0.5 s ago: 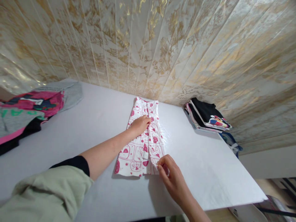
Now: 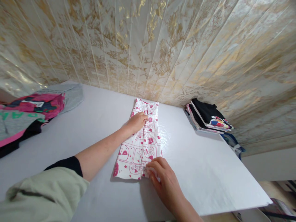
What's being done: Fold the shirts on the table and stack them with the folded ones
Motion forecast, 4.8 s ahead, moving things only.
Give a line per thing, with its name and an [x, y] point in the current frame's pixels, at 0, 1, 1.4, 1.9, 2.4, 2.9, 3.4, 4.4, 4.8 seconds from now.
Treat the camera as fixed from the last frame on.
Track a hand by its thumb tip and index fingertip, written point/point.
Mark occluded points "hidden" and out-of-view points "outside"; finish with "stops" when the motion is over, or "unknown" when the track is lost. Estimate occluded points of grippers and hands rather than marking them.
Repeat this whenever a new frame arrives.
white shirt with pink print: [142, 139] [143, 141] [142, 142] [142, 142] [142, 142] [141, 140] [141, 139] [144, 133] [145, 133]
left hand: [145, 121]/[149, 123] [142, 117]/[149, 113] [143, 122]/[144, 114] [142, 111]/[144, 111] [144, 108]/[145, 103] [141, 107]/[144, 104] [142, 108]/[143, 103] [139, 125]/[140, 118] [143, 129]/[146, 126]
right hand: [150, 171]/[146, 169] [151, 129]/[153, 121] [148, 127]/[152, 119] [150, 112]/[150, 110] [148, 109]/[150, 105] [148, 108]/[150, 104] [144, 112]/[146, 107] [150, 137]/[146, 129] [161, 172]/[154, 164]

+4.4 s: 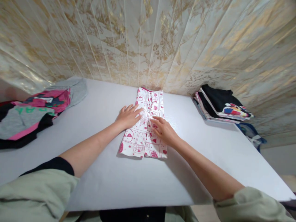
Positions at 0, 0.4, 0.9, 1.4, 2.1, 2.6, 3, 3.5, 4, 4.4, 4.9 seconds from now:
white shirt with pink print: [147, 123] [147, 124] [147, 124] [147, 124] [147, 124] [147, 124] [148, 124] [148, 123] [149, 125] [149, 127] [148, 129]
left hand: [141, 116]/[143, 109] [145, 120]/[149, 117] [152, 128]/[155, 121] [152, 128]/[155, 121] unknown
right hand: [152, 128]/[149, 120] [164, 161]/[156, 154] [164, 158]/[160, 161] [148, 154]/[148, 155] [148, 156]/[146, 158] [153, 158]/[147, 157] [155, 159]/[152, 159] [168, 158]/[162, 157] [171, 162]/[164, 162] [166, 133]/[160, 132] [153, 112]/[151, 110]

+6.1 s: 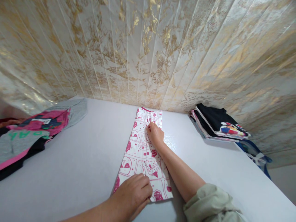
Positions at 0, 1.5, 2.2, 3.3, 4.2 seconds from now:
left hand: [148, 198]/[147, 201] [147, 132]/[149, 125] [140, 126]/[141, 120] [141, 125]/[141, 120] [146, 114]/[148, 114]
right hand: [149, 128]/[149, 128] [150, 129]/[153, 122] stops

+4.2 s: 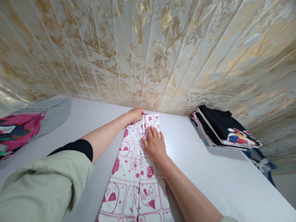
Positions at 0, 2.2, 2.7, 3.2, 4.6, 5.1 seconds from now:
white shirt with pink print: [140, 165] [140, 172] [139, 171] [138, 171] [139, 168] [140, 169]
right hand: [143, 138]/[147, 127] [145, 172]/[141, 163] [145, 181]/[136, 179] [145, 180]/[136, 182] stops

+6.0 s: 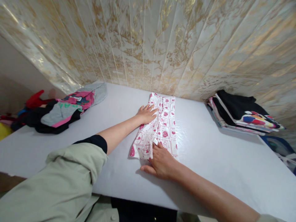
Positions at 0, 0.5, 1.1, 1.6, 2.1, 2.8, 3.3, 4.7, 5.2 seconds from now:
white shirt with pink print: [157, 128] [159, 130] [158, 131] [158, 132] [157, 133] stops
left hand: [156, 115]/[158, 109] [158, 115]/[158, 109] [157, 151]/[159, 141] [158, 138]/[157, 126] [151, 122]/[153, 120] [150, 121]/[150, 119] [157, 129]/[158, 125] [163, 137]/[163, 129] [165, 140]/[165, 130]
right hand: [140, 168]/[140, 154] [142, 189]/[130, 184] [163, 135]/[162, 126] [157, 119]/[156, 111] [155, 120]/[155, 112] [162, 117]/[165, 108] [164, 116]/[164, 111] [164, 115]/[161, 114] [163, 114]/[162, 114]

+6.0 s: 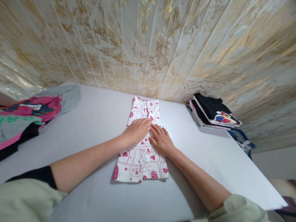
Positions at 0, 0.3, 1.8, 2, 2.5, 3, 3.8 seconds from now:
left hand: [148, 128]/[152, 124] [149, 130]/[152, 122] [150, 131]/[152, 122] [149, 131]/[152, 122] [151, 121]/[152, 115] [153, 123]/[151, 115] [163, 117]/[158, 109]
right hand: [150, 139]/[149, 128] [154, 148]/[152, 135] [156, 165]/[148, 155] [138, 185]/[136, 160] [139, 188]/[135, 160] stops

